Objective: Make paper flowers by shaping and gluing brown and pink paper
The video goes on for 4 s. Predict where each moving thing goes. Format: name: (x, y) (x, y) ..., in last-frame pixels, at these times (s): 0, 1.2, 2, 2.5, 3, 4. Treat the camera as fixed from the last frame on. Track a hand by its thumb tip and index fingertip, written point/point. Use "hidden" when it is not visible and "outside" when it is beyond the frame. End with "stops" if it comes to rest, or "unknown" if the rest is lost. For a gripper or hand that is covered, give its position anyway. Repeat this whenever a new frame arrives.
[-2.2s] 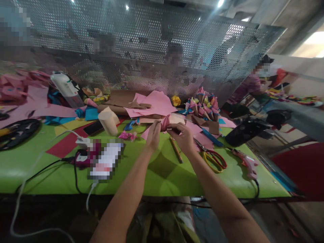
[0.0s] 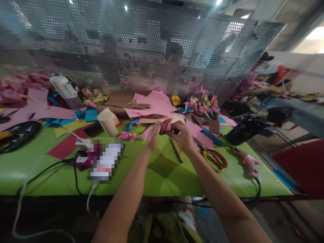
pink and brown paper flower: (165, 126) (169, 126) (177, 123) (175, 124) stops
left hand: (161, 122)/(166, 127) (170, 137)/(170, 123) (170, 131)/(168, 125) (170, 131)/(168, 126) (167, 128)/(166, 124) (175, 138)/(175, 130)
right hand: (165, 131)/(170, 134) (169, 131)/(168, 130) (175, 127)/(174, 126) (172, 130)/(169, 126) (172, 130)/(169, 127) (175, 126)/(177, 125)

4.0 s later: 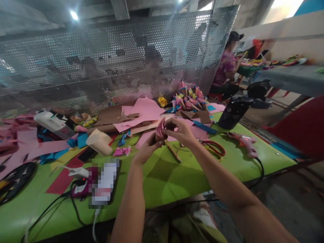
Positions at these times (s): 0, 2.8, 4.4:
pink hot glue gun: (247, 142) (256, 132) (179, 127)
left hand: (165, 143)/(164, 134) (154, 132)/(158, 126) (155, 132)/(160, 127)
right hand: (161, 131)/(164, 129) (246, 142)/(246, 139) (176, 134)/(183, 136)

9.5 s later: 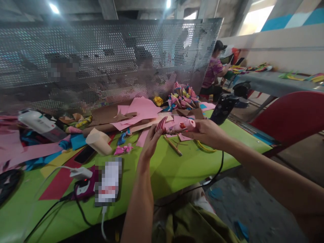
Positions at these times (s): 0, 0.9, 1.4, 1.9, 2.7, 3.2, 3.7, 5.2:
pink and brown paper flower: (160, 126) (159, 125) (158, 125) (157, 124) (161, 128) (165, 128) (166, 130) (164, 128)
pink hot glue gun: hidden hidden (205, 117) (241, 128) (233, 132) stops

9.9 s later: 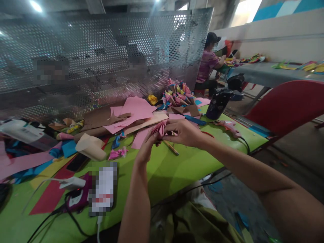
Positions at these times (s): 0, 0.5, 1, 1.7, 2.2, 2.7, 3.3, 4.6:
right hand: (162, 138)/(161, 139) (164, 134)/(164, 132) (163, 133)/(159, 134) (162, 133)/(160, 136) (163, 133)/(160, 137) (163, 133)/(161, 136) (163, 135)/(160, 137) (166, 138)/(163, 131)

